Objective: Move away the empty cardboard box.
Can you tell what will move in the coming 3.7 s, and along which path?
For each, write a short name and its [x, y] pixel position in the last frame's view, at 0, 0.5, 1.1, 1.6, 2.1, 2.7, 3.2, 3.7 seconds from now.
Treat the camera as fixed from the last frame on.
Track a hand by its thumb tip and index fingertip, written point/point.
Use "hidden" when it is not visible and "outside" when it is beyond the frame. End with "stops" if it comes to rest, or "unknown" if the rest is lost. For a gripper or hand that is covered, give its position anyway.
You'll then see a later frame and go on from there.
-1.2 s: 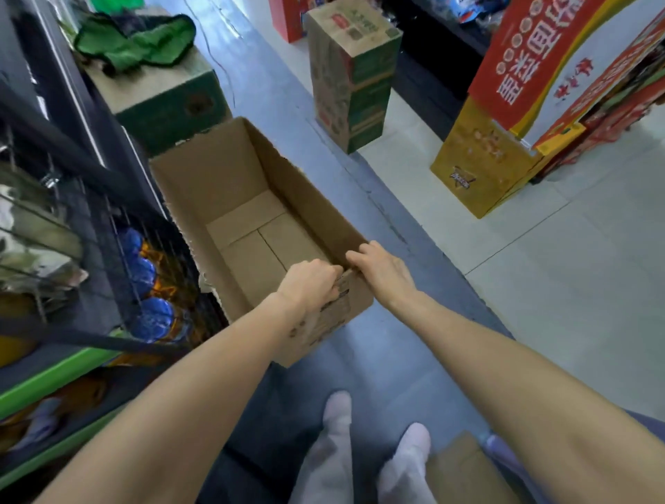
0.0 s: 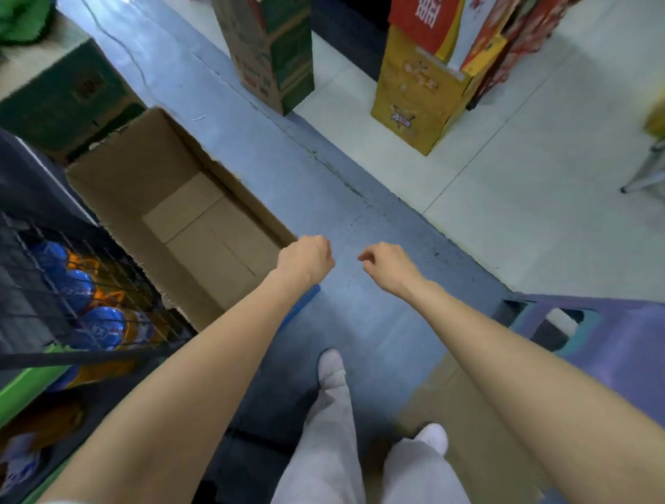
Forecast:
open green and white cardboard box: hidden outside outside outside outside [229, 262] [72, 285] [87, 280]
left hand: [322, 253]/[322, 254] outside outside outside outside [255, 325]/[265, 315] [169, 340]/[180, 328] [203, 320]/[200, 301]
right hand: [368, 261]/[358, 256] outside outside outside outside [355, 283]/[339, 288] [257, 277]/[241, 281] [271, 273]/[248, 263]

